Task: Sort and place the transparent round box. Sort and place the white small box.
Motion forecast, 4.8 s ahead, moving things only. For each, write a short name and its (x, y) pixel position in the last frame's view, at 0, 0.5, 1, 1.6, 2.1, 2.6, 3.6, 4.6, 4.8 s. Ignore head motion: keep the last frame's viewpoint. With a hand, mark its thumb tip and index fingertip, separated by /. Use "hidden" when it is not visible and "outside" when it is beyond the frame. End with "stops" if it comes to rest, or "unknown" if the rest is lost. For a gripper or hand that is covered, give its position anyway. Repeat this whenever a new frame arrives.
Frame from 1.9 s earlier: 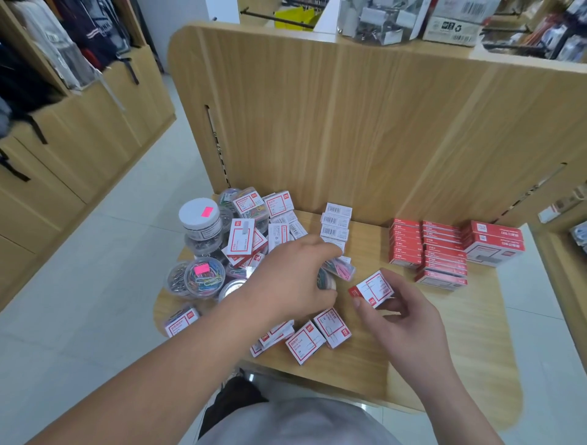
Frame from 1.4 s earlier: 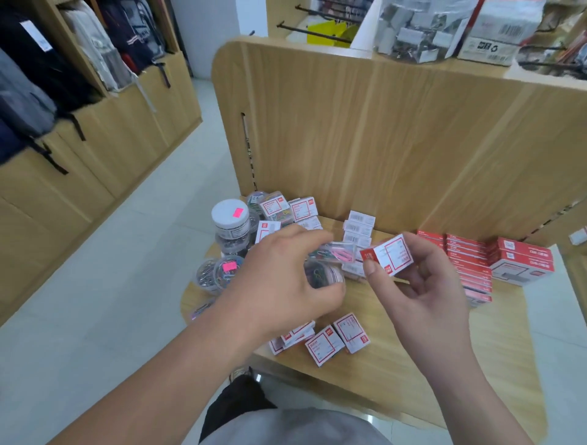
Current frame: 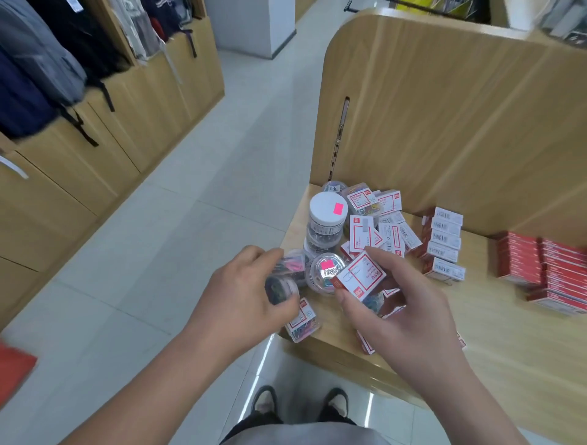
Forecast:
round clear tub of paper clips: (280, 290) (306, 326) (303, 315) (300, 313) stops
clear rectangular box of pink clips: (292, 264) (320, 304) (320, 292) stops
small white and red box: (360, 276) (375, 288) (378, 292) (377, 292) (474, 298) (454, 287) (441, 277) stops
small white and red box: (451, 336) (451, 336) (451, 336) (451, 336) (451, 336) (451, 336) (451, 336) (457, 331) (459, 318)
small white and red box: (420, 347) (420, 347) (420, 347) (420, 347) (420, 347) (420, 347) (420, 347) (428, 345) (435, 349)
left hand: (294, 298)/(289, 258) (312, 335)/(313, 290) (319, 331)/(296, 315) (325, 293)/(326, 279) (448, 306)/(472, 289) (429, 288)/(425, 277) (452, 279)/(425, 267) (431, 367)/(407, 343) (425, 369)/(411, 342)
right hand: (339, 300)/(362, 255) (355, 311)/(379, 275) (357, 316)/(381, 274) (355, 312)/(382, 279) (474, 310)/(468, 303) (444, 294)/(464, 285) (444, 289)/(442, 280) (456, 349)/(453, 334) (465, 334)/(467, 305)

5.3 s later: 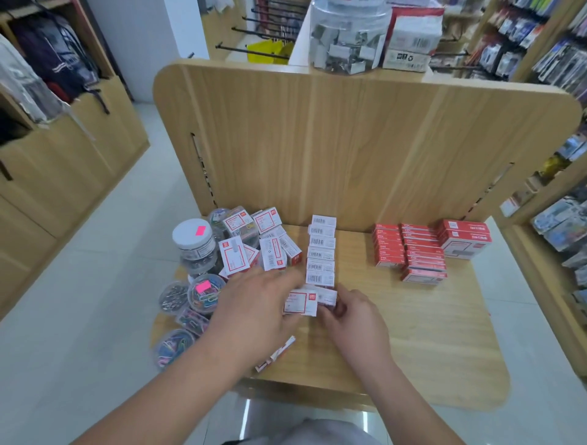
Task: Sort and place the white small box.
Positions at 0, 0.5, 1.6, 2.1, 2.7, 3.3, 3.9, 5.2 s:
small white and red box: (301, 303) (302, 292) (317, 309) stops
small white and red box: (276, 340) (276, 340) (271, 335) (274, 331) (315, 286) (327, 215) (324, 211) (324, 211)
slim red staple box: (234, 254) (234, 254) (234, 254) (234, 254) (234, 254) hidden hidden (247, 259)
left hand: (299, 314)/(299, 291) (298, 296)/(301, 279) (286, 361)/(263, 326) (283, 346)/(262, 325) (305, 307)/(300, 280) (301, 255)/(289, 238) (246, 261)/(253, 255) (251, 268)/(247, 235)
right hand: (315, 305)/(328, 303) (318, 306)/(323, 283) (320, 321)/(312, 301) (326, 323)/(333, 295) (321, 289)/(326, 269) (332, 224)/(343, 210) (277, 286)/(285, 272) (323, 235)/(328, 220)

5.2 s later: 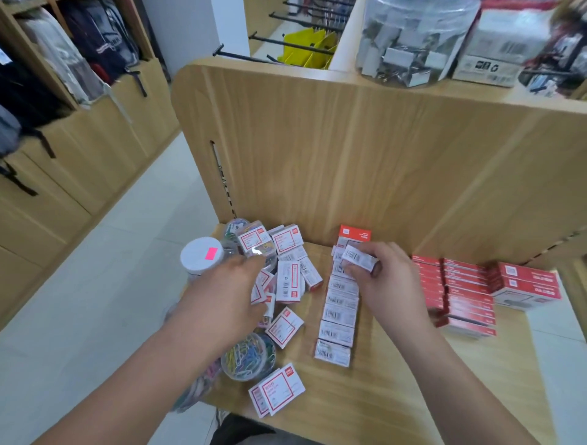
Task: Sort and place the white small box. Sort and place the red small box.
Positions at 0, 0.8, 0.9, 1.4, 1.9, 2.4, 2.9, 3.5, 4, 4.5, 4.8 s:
slim red staple box: (261, 286) (195, 333) (199, 327) (195, 318) (200, 319) (411, 370) (424, 374) (468, 367) (498, 350) (472, 337) (467, 332)
slim red staple box: hidden (254, 287) (254, 287) (237, 288) (246, 283) (447, 385) (479, 388) (480, 388) (480, 388) (469, 381) (460, 374)
slim red staple box: (289, 280) (287, 278) (290, 285) (258, 287) (264, 290) (469, 397) (512, 416) (509, 421) (506, 426) stops
left hand: (264, 299)/(264, 260) (215, 353)/(220, 304) (216, 347)/(223, 299) (214, 337)/(219, 284) (217, 343)/(223, 288) (427, 397)/(430, 333) (425, 399)/(433, 351) (469, 363)/(487, 343) (458, 377)/(447, 357) (463, 400)/(466, 377) (446, 378)/(457, 368)
right hand: (350, 266)/(357, 249) (277, 293)/(277, 269) (286, 305)/(274, 270) (235, 309)/(241, 273) (243, 304)/(254, 279) (421, 393)/(464, 377) (475, 416)/(508, 371) (469, 377)/(475, 332) (521, 351)/(519, 344) (490, 347)/(486, 335) (486, 342)/(484, 336)

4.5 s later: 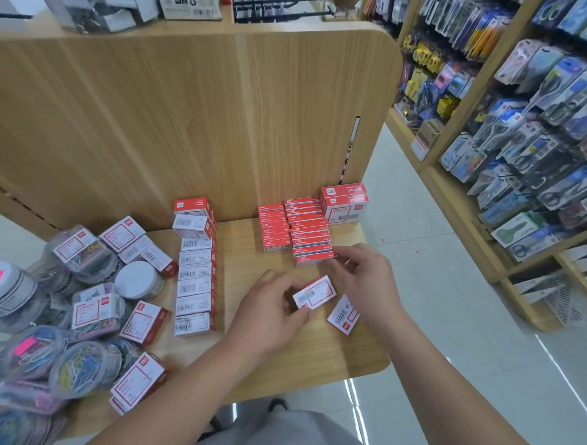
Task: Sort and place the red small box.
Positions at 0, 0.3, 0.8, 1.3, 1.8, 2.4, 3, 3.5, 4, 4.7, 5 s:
slim red staple box: (315, 294) (309, 291) (308, 277) (309, 274) (314, 261) stops
slim red staple box: (344, 315) (344, 315) (344, 315) (344, 315) (344, 315) (344, 315) (341, 308) (320, 280) (320, 277) (321, 279) (317, 269)
left hand: (312, 311)/(310, 292) (299, 300)/(305, 288) (305, 290)/(307, 282) (290, 285)/(282, 275) (300, 268)/(308, 255) (296, 273)/(298, 265) (340, 316)/(340, 310) (297, 288)/(312, 278) (304, 298)/(302, 294) (305, 287)/(300, 286) (301, 276)/(292, 283)
right hand: (327, 259)/(323, 251) (323, 257)/(322, 253) (323, 260)/(310, 270) (327, 275)/(318, 264) (327, 264)/(330, 268) (342, 262)/(338, 253) (354, 319)/(343, 293) (332, 282)/(326, 279) (331, 281)/(330, 280) (332, 284)/(328, 270) (329, 276)/(325, 276)

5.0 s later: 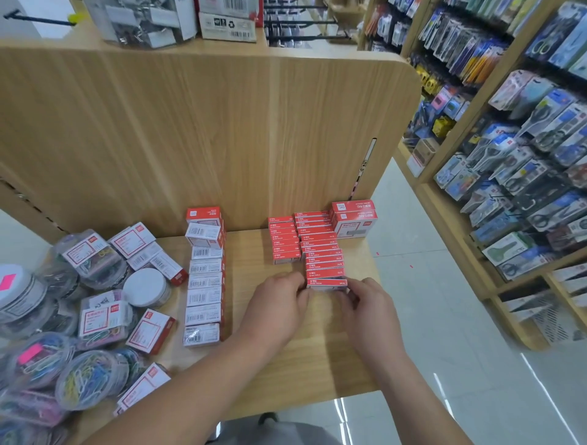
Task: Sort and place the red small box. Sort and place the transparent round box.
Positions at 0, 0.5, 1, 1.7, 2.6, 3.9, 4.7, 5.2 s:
small white and red box: (168, 267) (168, 267) (168, 267) (165, 260) hidden (239, 245) (221, 256) (225, 251)
small white and red box: (132, 240) (132, 240) (132, 240) (132, 240) (132, 240) (180, 270) (134, 277) (146, 278)
left hand: (310, 289)/(301, 296) (292, 309)/(286, 303) (90, 343)/(96, 344) (4, 375)/(7, 377) (20, 352)/(24, 353) (168, 267)/(188, 257) (140, 279)/(129, 273) (153, 279)/(145, 265)
right hand: (338, 290)/(334, 290) (343, 284)/(350, 273) (185, 250)/(198, 227) (132, 263)/(137, 256) (119, 249)/(131, 236) (230, 243)/(231, 227) (218, 251)/(213, 239) (218, 249)/(218, 231)

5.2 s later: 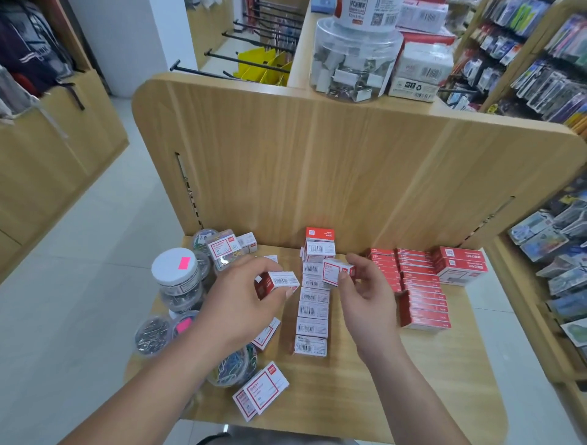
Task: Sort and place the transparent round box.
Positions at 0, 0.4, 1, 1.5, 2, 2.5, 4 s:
small white and red box: (338, 273) (327, 263) (318, 260) (317, 259) (319, 262) (322, 262) (316, 258)
small white and red box: (278, 283) (290, 291) (285, 276) (285, 282) (296, 290) (311, 285) (321, 277)
left hand: (291, 287)/(285, 272) (305, 297)/(297, 279) (291, 283)/(287, 266) (291, 285)/(288, 267) (301, 283)/(317, 272) (317, 280)/(326, 266) (293, 276)/(317, 257)
right hand: (344, 271)/(346, 255) (335, 273)/(337, 257) (324, 270)/(321, 253) (320, 269)/(327, 259) (327, 274)/(331, 264) (333, 274)/(329, 274) (339, 277)/(325, 265)

